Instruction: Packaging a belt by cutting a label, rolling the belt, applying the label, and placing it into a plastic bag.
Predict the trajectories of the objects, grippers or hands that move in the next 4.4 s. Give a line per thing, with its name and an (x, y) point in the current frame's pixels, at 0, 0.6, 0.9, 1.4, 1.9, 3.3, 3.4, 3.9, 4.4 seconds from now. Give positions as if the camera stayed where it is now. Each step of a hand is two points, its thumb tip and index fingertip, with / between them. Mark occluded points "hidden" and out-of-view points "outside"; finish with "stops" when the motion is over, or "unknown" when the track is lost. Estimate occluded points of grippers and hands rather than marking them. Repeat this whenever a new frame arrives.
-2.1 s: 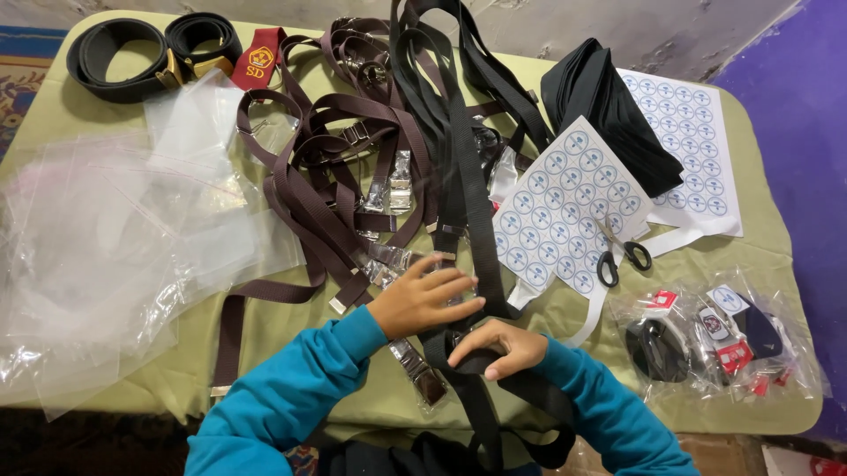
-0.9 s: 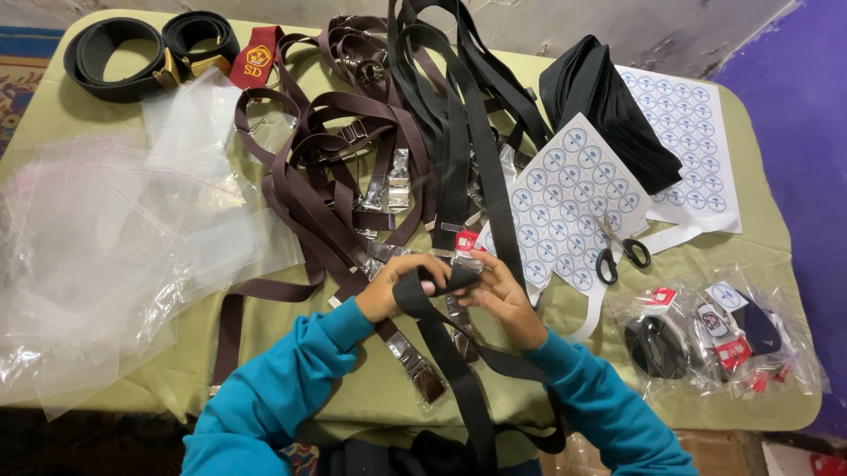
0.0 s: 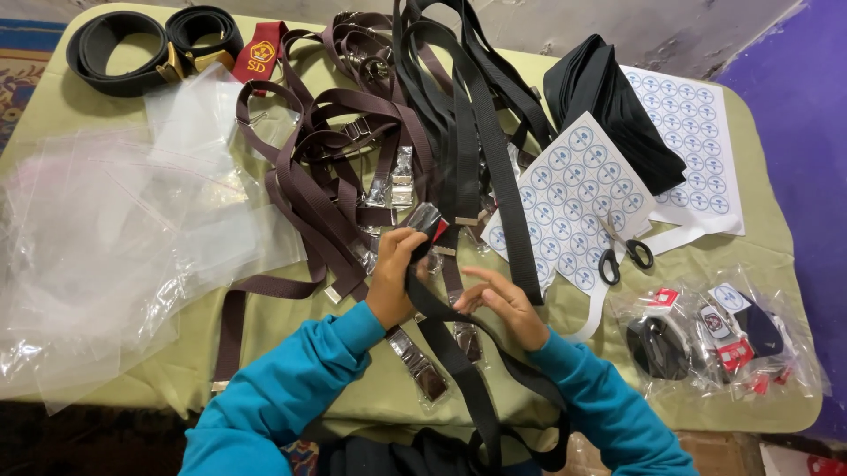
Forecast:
black webbing belt with silver buckle and red tag: (434, 312) (447, 349) (448, 354) (443, 339) (445, 336) (429, 296) (400, 307) (409, 303) (455, 330)
left hand: (422, 257)/(425, 237) (465, 313)/(463, 310) (468, 306)/(466, 304) (461, 300)/(470, 284) (454, 295)/(474, 275) (356, 214)/(360, 210) (316, 198)/(317, 200) (336, 195)/(342, 182) (441, 329)/(485, 313)
right hand: (487, 290)/(465, 266) (471, 310)/(477, 259) (487, 283)/(489, 251) (496, 281)/(478, 250) (530, 269)/(481, 250) (514, 380)/(478, 358) (530, 397)/(481, 379) (508, 410)/(466, 396) (510, 272)/(497, 261)

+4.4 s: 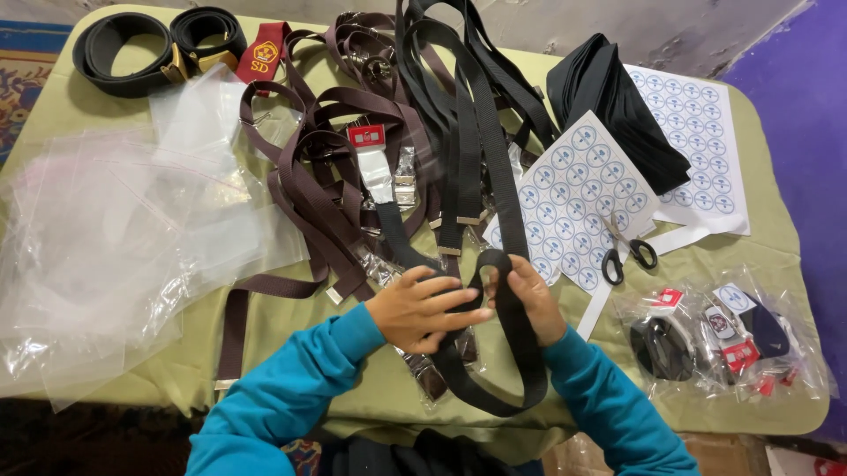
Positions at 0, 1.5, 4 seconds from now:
black webbing belt with silver buckle and red tag: (457, 331) (440, 260) (507, 229)
left hand: (443, 330)/(487, 314) (362, 214)/(372, 178) (234, 38)/(224, 49)
right hand: (512, 273)/(499, 261) (502, 362)/(464, 323) outside

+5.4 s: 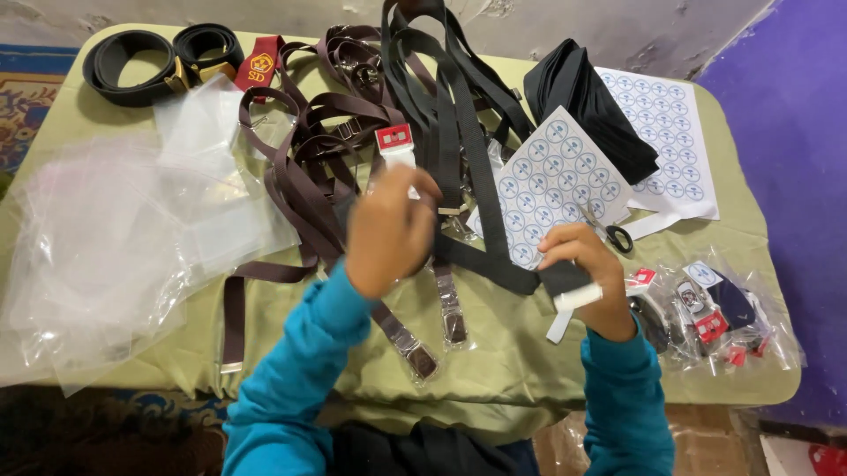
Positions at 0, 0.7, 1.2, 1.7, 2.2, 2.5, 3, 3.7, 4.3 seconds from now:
black webbing belt with silver buckle and red tag: (476, 260) (456, 163) (450, 191) (442, 197) (442, 193) (455, 172) (450, 164) (447, 175) (447, 180)
left hand: (426, 210)/(436, 196) (441, 129)/(472, 108) (450, 153)/(461, 140) (440, 154)/(449, 136) (436, 155)/(452, 143) (444, 158)/(456, 147) (461, 155)/(463, 144) (449, 152)/(468, 146) (443, 140)/(450, 130)
right hand: (549, 279)/(538, 264) (489, 158)/(495, 141) (491, 177)/(467, 141) (450, 171)/(444, 167) (450, 170)/(438, 161) (461, 169)/(453, 166) (459, 177)/(453, 178) (475, 192)/(464, 157) (453, 182)/(456, 180)

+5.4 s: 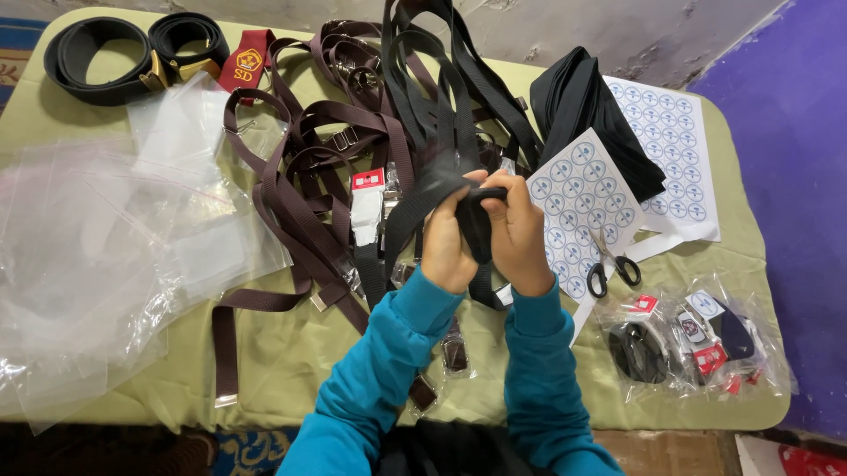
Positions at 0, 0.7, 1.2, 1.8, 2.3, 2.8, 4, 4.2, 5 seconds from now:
black webbing belt with silver buckle and red tag: (466, 209) (467, 195) (481, 195) (476, 218) (562, 242) (471, 218) (477, 213) (481, 221) (492, 233)
left hand: (473, 186)/(484, 169) (495, 196)/(503, 181) (511, 185)/(523, 231) (478, 181)/(493, 167) (465, 174)/(458, 148) (441, 173)/(408, 148) (448, 183)/(491, 202) (461, 194)/(506, 200) (464, 167)/(482, 190)
right hand: (488, 197)/(489, 190) (505, 188)/(504, 172) (517, 185)/(544, 183) (508, 198)/(474, 193) (698, 279)/(679, 277) (507, 236)/(499, 199) (452, 259)/(479, 189) (465, 268)/(490, 195) (494, 224)/(474, 217)

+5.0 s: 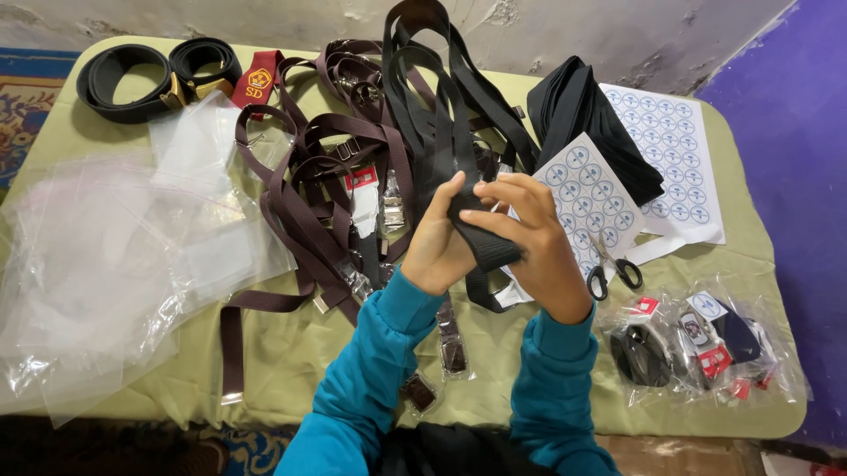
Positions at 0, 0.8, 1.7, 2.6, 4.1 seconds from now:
black webbing belt with silver buckle and red tag: (482, 233) (459, 216) (427, 214) (441, 188) (527, 239)
left hand: (456, 171)/(473, 193) (465, 180)/(464, 157) (461, 180)/(441, 161) (454, 177)/(478, 153) (524, 270)/(535, 261)
right hand: (482, 224)/(462, 217) (461, 228)/(477, 211) (452, 224)/(458, 205) (462, 213)/(453, 194) (568, 215)/(619, 150)

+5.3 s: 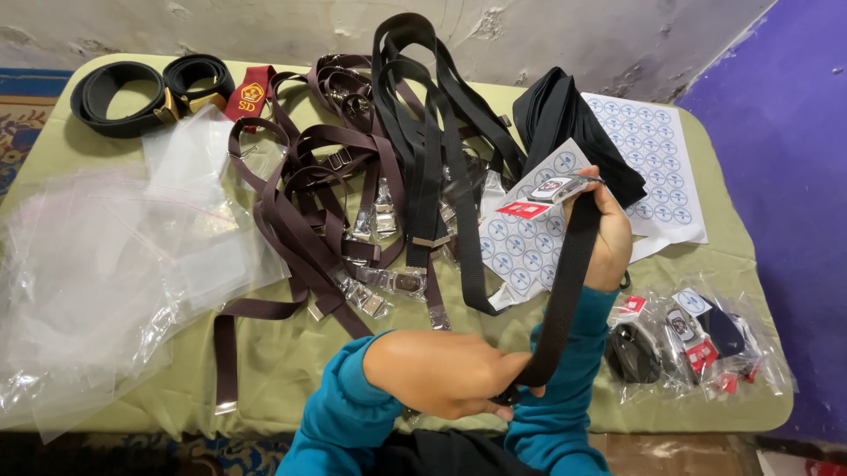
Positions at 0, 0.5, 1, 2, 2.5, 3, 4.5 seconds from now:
black webbing belt with silver buckle and red tag: (562, 304) (525, 268) (513, 208) (408, 225) (399, 228) (420, 230) (516, 156)
left hand: (505, 417)/(511, 381) (478, 326)/(491, 284) (426, 177)/(428, 162) (325, 167)/(330, 161) (322, 168)/(336, 163) (390, 167)/(396, 168) (460, 185)/(499, 239)
right hand: (599, 183)/(595, 170) (581, 186)/(580, 173) (647, 191)/(654, 183) (460, 237)/(424, 219) (419, 263)/(411, 269) (432, 244)/(430, 232) (511, 191)/(507, 174)

